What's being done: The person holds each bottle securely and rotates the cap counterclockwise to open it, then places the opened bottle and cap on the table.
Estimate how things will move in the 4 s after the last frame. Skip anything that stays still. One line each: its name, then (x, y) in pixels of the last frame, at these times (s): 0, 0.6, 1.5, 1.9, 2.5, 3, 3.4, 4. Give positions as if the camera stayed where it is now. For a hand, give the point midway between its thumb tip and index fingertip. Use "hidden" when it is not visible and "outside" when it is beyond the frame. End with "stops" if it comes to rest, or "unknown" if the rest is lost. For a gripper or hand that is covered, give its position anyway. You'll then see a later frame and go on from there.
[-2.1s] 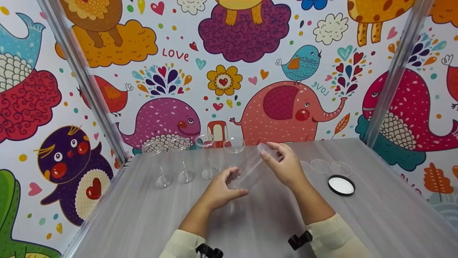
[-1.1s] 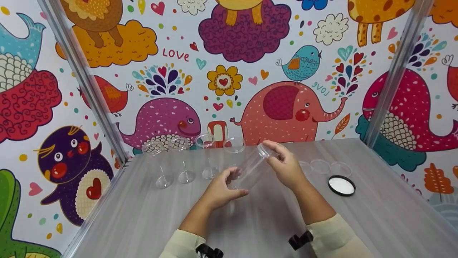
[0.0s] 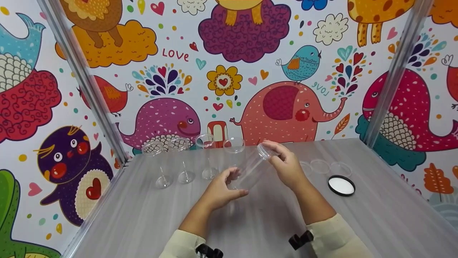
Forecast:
clear plastic bottle: (250, 168) (250, 169) (248, 168) (245, 164) (250, 164) (258, 157) (262, 156) hidden
clear plastic screw cap: (266, 151) (266, 151) (272, 149) (281, 149) (311, 162) (316, 170) (316, 180) hidden
left hand: (243, 183) (243, 182) (242, 182) (241, 180) (250, 177) (259, 169) (263, 169) unknown
right hand: (265, 153) (265, 150) (268, 149) (276, 149) (305, 161) (314, 169) (314, 180) unknown

